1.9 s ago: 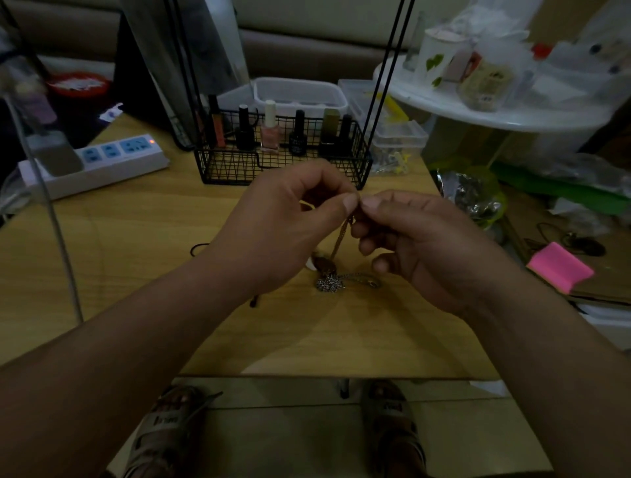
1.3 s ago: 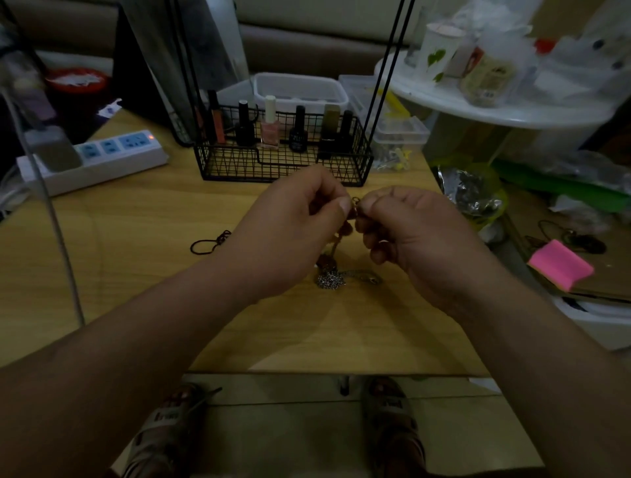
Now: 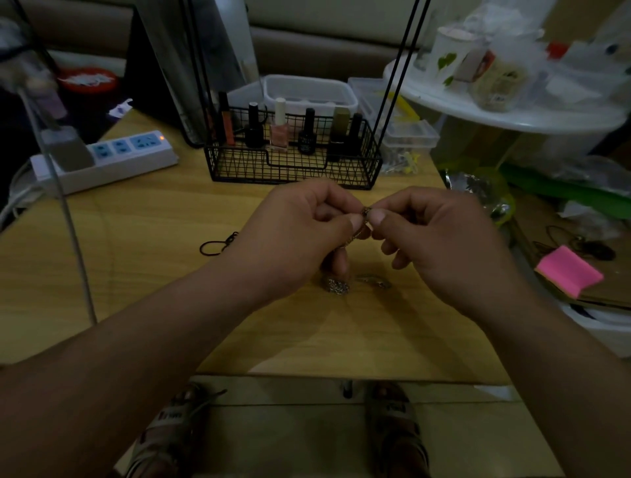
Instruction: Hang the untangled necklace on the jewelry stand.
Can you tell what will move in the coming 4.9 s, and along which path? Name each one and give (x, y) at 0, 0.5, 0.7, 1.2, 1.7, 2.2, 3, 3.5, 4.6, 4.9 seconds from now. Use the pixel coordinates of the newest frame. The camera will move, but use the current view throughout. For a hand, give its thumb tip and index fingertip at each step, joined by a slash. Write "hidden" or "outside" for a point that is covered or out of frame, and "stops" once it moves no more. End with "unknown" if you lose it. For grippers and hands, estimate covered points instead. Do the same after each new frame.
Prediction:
tangled chain necklaces with starfish and red pendants: (337, 278) (335, 283) (334, 284) (336, 268) (343, 280) (351, 279) (360, 280) (362, 281) (366, 282) (367, 282)
left hand: (355, 223)/(358, 220) (353, 216)/(353, 225) (352, 219)/(353, 226) (355, 215)/(356, 225) (358, 246)/(355, 241) (340, 218)/(341, 214) (350, 223)/(357, 220) (355, 224)/(355, 220) (354, 221)/(348, 225) (352, 215)/(351, 227)
right hand: (375, 213)/(369, 220) (372, 215)/(366, 227) (375, 216)/(368, 221) (372, 230)/(364, 229) (369, 241)/(369, 230) (367, 235)/(361, 228) (378, 231)/(374, 216) (372, 227)/(372, 219) (372, 215)/(368, 219) (374, 214)/(367, 217)

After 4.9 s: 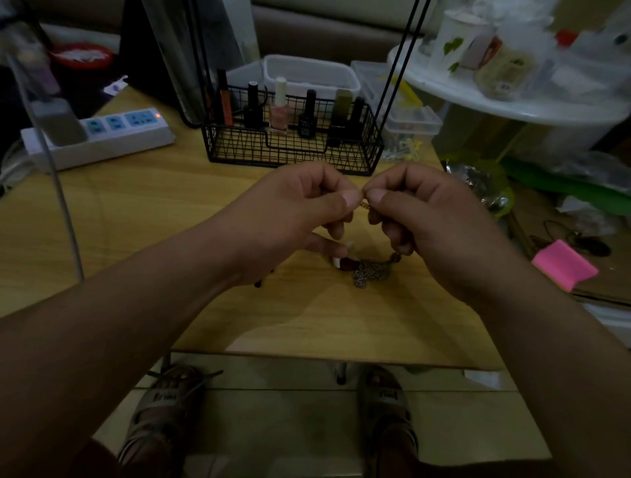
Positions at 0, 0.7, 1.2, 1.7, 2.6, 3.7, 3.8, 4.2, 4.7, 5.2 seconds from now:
tangled chain necklaces with starfish and red pendants: (365, 266) (360, 264) (362, 263) (363, 265) (359, 262) (351, 253) (354, 253) (361, 265) (362, 259) (363, 253)
left hand: (352, 198)/(350, 209) (342, 197)/(349, 206) (347, 195)/(343, 205) (355, 193)/(358, 195) (344, 195)/(344, 201) (341, 200)/(340, 206) (340, 198)/(341, 203) (349, 207)/(350, 211) (350, 201)/(349, 208) (358, 199)/(358, 203)
right hand: (374, 197)/(366, 200) (366, 209)/(361, 206) (373, 196)/(366, 204) (380, 188)/(374, 198) (361, 198)/(360, 199) (360, 206)/(357, 210) (368, 199)/(364, 204) (361, 203)/(357, 209) (366, 201)/(370, 206) (371, 189)/(365, 197)

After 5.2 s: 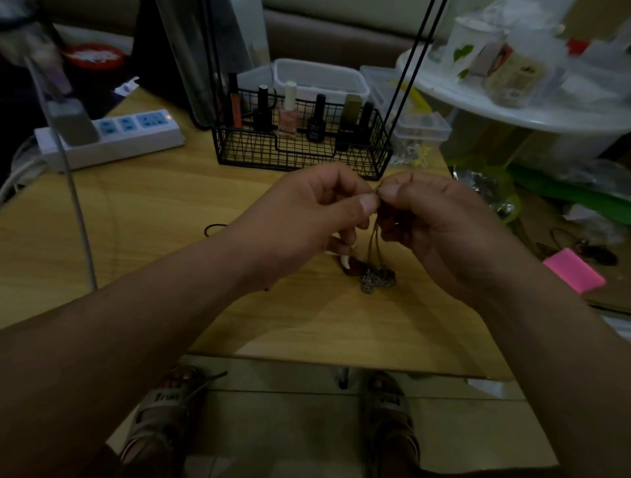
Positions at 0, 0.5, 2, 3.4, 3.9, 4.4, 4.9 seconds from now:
tangled chain necklaces with starfish and red pendants: (372, 259) (363, 266) (370, 269) (383, 271) (381, 269) (381, 271) (386, 272)
left hand: (368, 205)/(368, 209) (352, 179)/(351, 187) (376, 206)/(369, 211) (358, 201)/(360, 194) (359, 198)/(362, 211) (360, 212)/(356, 213) (356, 184)/(359, 201)
right hand: (381, 195)/(376, 203) (378, 192)/(382, 206) (383, 184)/(380, 193) (390, 184)/(385, 202) (386, 180)/(382, 200) (383, 175)/(381, 195) (370, 213)/(369, 200)

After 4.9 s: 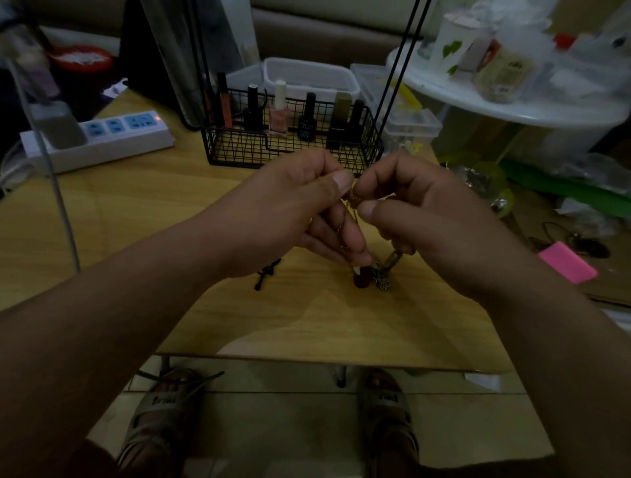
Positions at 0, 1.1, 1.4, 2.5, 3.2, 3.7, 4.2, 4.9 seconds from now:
left hand: (345, 181)/(348, 198) (334, 170)/(339, 187) (334, 173)/(340, 189) (335, 192)/(353, 190) (329, 160)/(322, 175) (350, 207)/(362, 203) (344, 206)/(342, 212) (338, 188)/(349, 185)
right hand: (360, 210)/(359, 197) (361, 199)/(362, 198) (369, 184)/(368, 186) (371, 202)/(373, 188) (372, 213)/(361, 194) (371, 213)/(378, 189) (368, 221)/(370, 196) (387, 199)/(381, 181)

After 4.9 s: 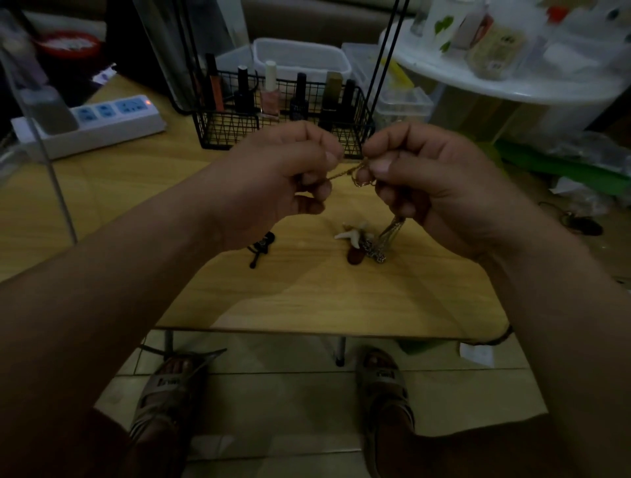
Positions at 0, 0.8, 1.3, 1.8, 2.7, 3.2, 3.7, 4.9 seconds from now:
tangled chain necklaces with starfish and red pendants: (369, 239) (368, 242) (369, 242) (367, 241) (372, 242) (380, 241) (385, 243) (364, 216)
left hand: (328, 166)/(337, 162) (336, 158)/(332, 181) (338, 151)/(330, 173) (331, 193)/(329, 180) (328, 189)/(326, 195) (310, 115)/(317, 134) (307, 116)/(321, 114) (371, 193)/(366, 200)
right hand: (375, 175)/(369, 157) (355, 193)/(352, 186) (343, 181)/(349, 193) (349, 182)/(350, 182) (358, 181)/(355, 174) (362, 187)/(357, 203) (395, 194)/(359, 200) (393, 146)/(393, 127)

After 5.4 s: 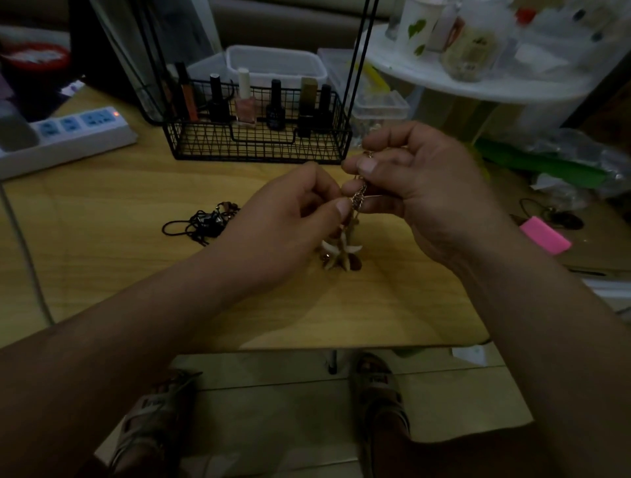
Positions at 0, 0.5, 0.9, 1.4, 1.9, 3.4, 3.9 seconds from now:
tangled chain necklaces with starfish and red pendants: (345, 229) (343, 229) (343, 223) (351, 199) (342, 227) (352, 240) (337, 230)
left hand: (342, 205)/(338, 209) (338, 203)/(337, 210) (328, 210)/(320, 212) (349, 213)/(347, 200) (330, 193)/(331, 216) (338, 211)/(340, 228) (319, 189)/(324, 209)
right hand: (364, 164)/(367, 146) (357, 178)/(360, 155) (366, 172)/(370, 157) (378, 155)/(378, 142) (368, 166)/(359, 156) (376, 191)/(360, 185) (357, 227)/(357, 236)

